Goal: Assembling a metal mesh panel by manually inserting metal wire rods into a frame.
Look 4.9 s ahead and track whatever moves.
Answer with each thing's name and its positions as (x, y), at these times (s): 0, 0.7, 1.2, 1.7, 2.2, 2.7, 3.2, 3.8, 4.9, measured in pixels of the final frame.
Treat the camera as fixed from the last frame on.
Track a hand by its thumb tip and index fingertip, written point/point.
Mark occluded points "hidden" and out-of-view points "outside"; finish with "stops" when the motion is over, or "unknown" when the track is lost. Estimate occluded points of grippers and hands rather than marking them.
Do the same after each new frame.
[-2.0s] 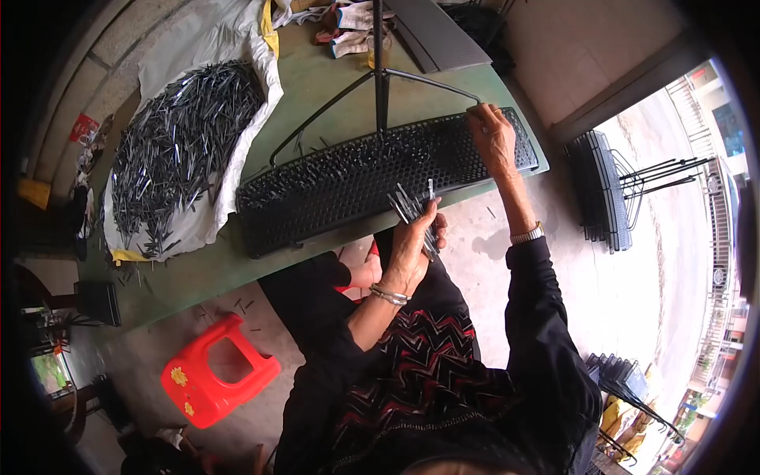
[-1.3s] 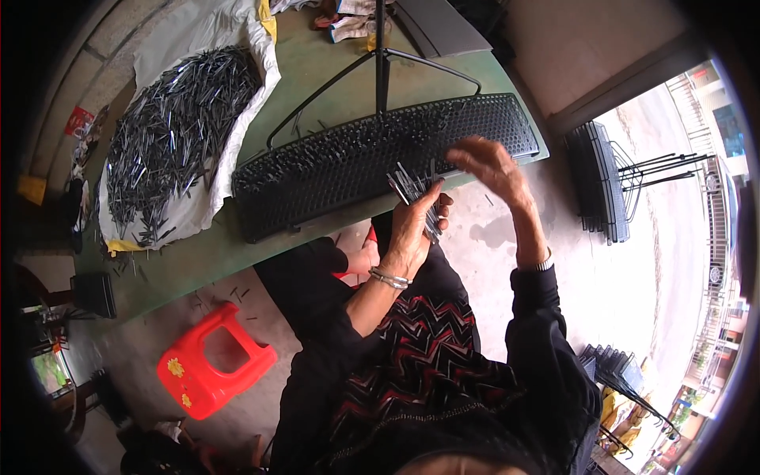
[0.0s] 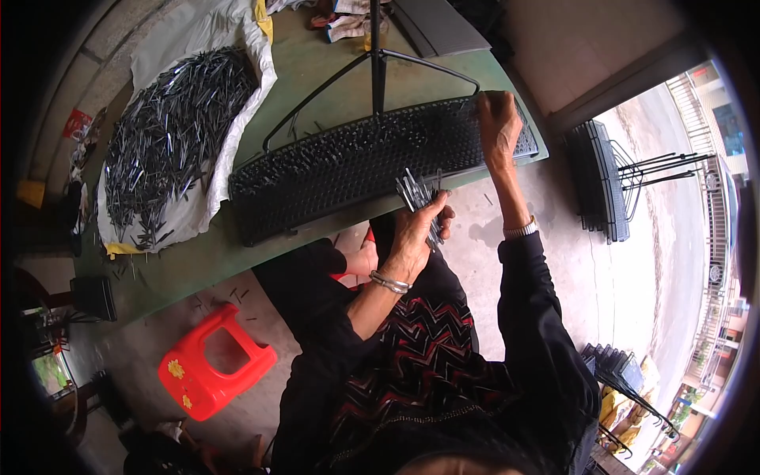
right hand: (482, 95)/(490, 100) (477, 93)/(484, 94) (477, 94)/(482, 97) (467, 104)/(473, 100) (449, 183)/(450, 181) (459, 172)/(458, 175) (465, 162)/(463, 162) (475, 104)/(474, 103) (451, 182)/(450, 182)

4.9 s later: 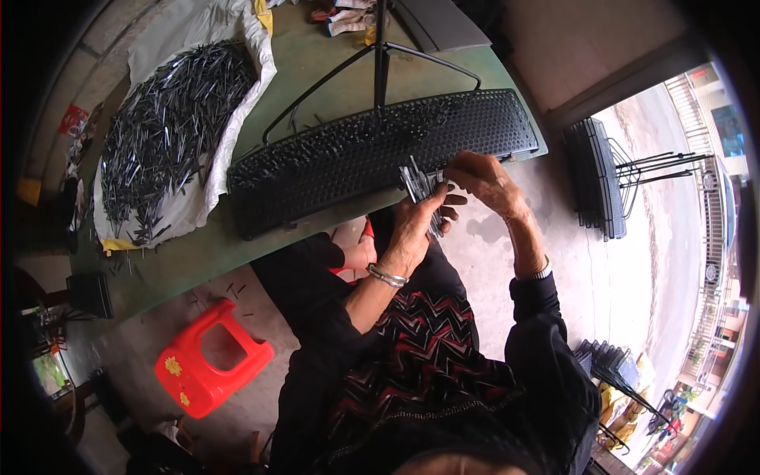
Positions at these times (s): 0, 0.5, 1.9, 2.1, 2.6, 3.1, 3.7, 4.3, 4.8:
bundle of thin metal rods: (422, 192) (420, 190) (420, 193) (424, 196) (436, 195) stops
left hand: (446, 184)/(452, 186) (444, 182)/(450, 186) (444, 186)/(453, 196) (448, 191)/(456, 201) (459, 194)/(465, 206) (462, 194)/(466, 209) (461, 199)/(464, 210) (458, 194)/(465, 196) (461, 195)/(468, 203)
right hand: (452, 176)/(451, 175) (462, 158)/(461, 160) (460, 104)/(464, 97) (450, 123)/(457, 114) (471, 109)/(475, 109) (469, 102)/(471, 100) (461, 113)/(464, 108) (470, 138)/(470, 141) (459, 107)/(462, 105)

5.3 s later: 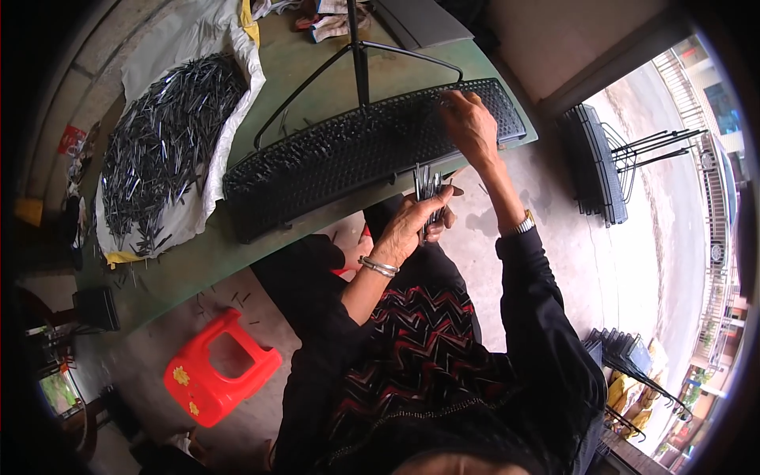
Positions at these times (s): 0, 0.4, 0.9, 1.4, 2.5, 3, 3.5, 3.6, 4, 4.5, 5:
bundle of thin metal rods: (429, 194) (429, 195) (424, 198) (420, 196) (410, 194) stops
left hand: (451, 190)/(459, 197) (452, 192)/(462, 200) (445, 186)/(451, 194) (440, 185)/(445, 190) (432, 180)/(434, 185) (436, 181)/(438, 184) (432, 176)/(438, 179) (432, 175)/(438, 179) (429, 176)/(437, 179) (428, 177)/(431, 180) (427, 179)/(431, 181)
right hand: (442, 109)/(446, 101) (436, 171)/(434, 170) (477, 105)/(473, 107) (467, 95)/(464, 93) (447, 129)/(447, 123) (440, 173)/(439, 175) (441, 169)/(438, 168) (442, 169)/(440, 169) (443, 170)/(442, 169) (464, 103)/(466, 101) (463, 102)/(466, 101)

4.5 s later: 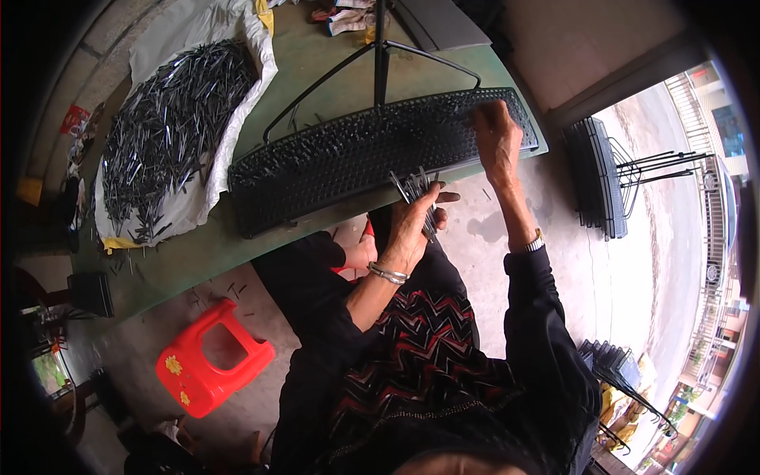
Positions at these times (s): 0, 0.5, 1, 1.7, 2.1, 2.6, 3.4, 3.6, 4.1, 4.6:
right hand: (478, 110)/(480, 109) (477, 109)/(480, 108) (471, 104)/(472, 105) (464, 112)/(464, 107) (459, 136)/(463, 131) (454, 182)/(452, 181) (467, 108)/(468, 109) (461, 108)/(465, 108) (453, 116)/(456, 111) (450, 157)/(453, 147)

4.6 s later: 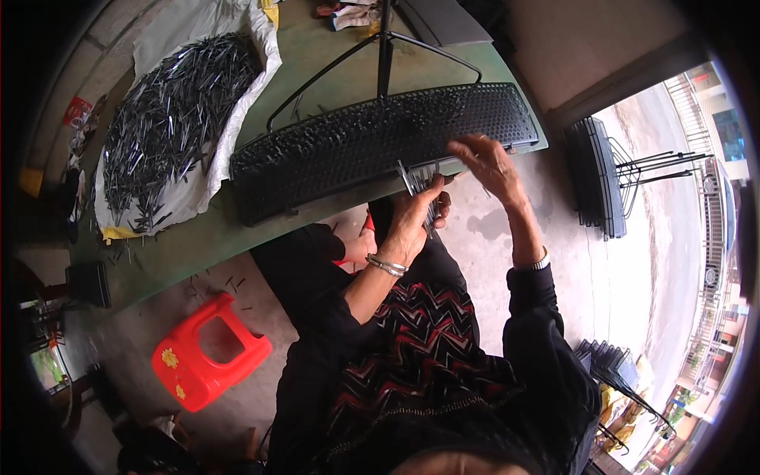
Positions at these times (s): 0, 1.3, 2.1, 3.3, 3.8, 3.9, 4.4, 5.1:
left hand: (443, 177)/(449, 183) (448, 180)/(449, 180) (439, 175)/(444, 177) (436, 175)/(445, 178) (440, 176)/(448, 178) (441, 176)/(450, 178) (448, 180)/(452, 181) (429, 171)/(440, 177)
right hand: (452, 148)/(455, 140) (453, 163)/(453, 167) (471, 104)/(475, 105) (460, 113)/(459, 108) (447, 166)/(446, 162) (448, 174)/(446, 172) (452, 168)/(449, 170) (467, 110)/(467, 108)

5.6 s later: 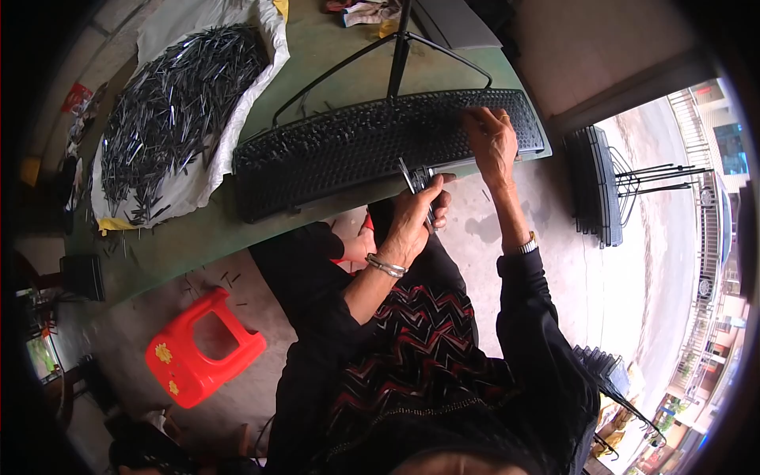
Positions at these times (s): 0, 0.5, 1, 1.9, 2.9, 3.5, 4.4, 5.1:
bundle of thin metal rods: (419, 189) (441, 205) (447, 207) (420, 197) (426, 193) (423, 191) (416, 195) (416, 196)
thin metal rod: hidden hidden (445, 187) (466, 159) (455, 175) (450, 171) (469, 128) hidden
left hand: (441, 176)/(451, 181) (464, 195)/(474, 208) (473, 198)/(478, 212) (444, 179)/(454, 190) (451, 183)/(452, 189) (446, 180)/(451, 184) (435, 179)/(441, 186) (436, 181)/(442, 188)
right hand: (468, 117)/(468, 112) (446, 164)/(443, 152) (448, 174)/(451, 178) (483, 141)/(477, 152) (464, 165)/(463, 171) (462, 160)/(460, 163) (478, 118)/(477, 117) (458, 120)/(458, 112)

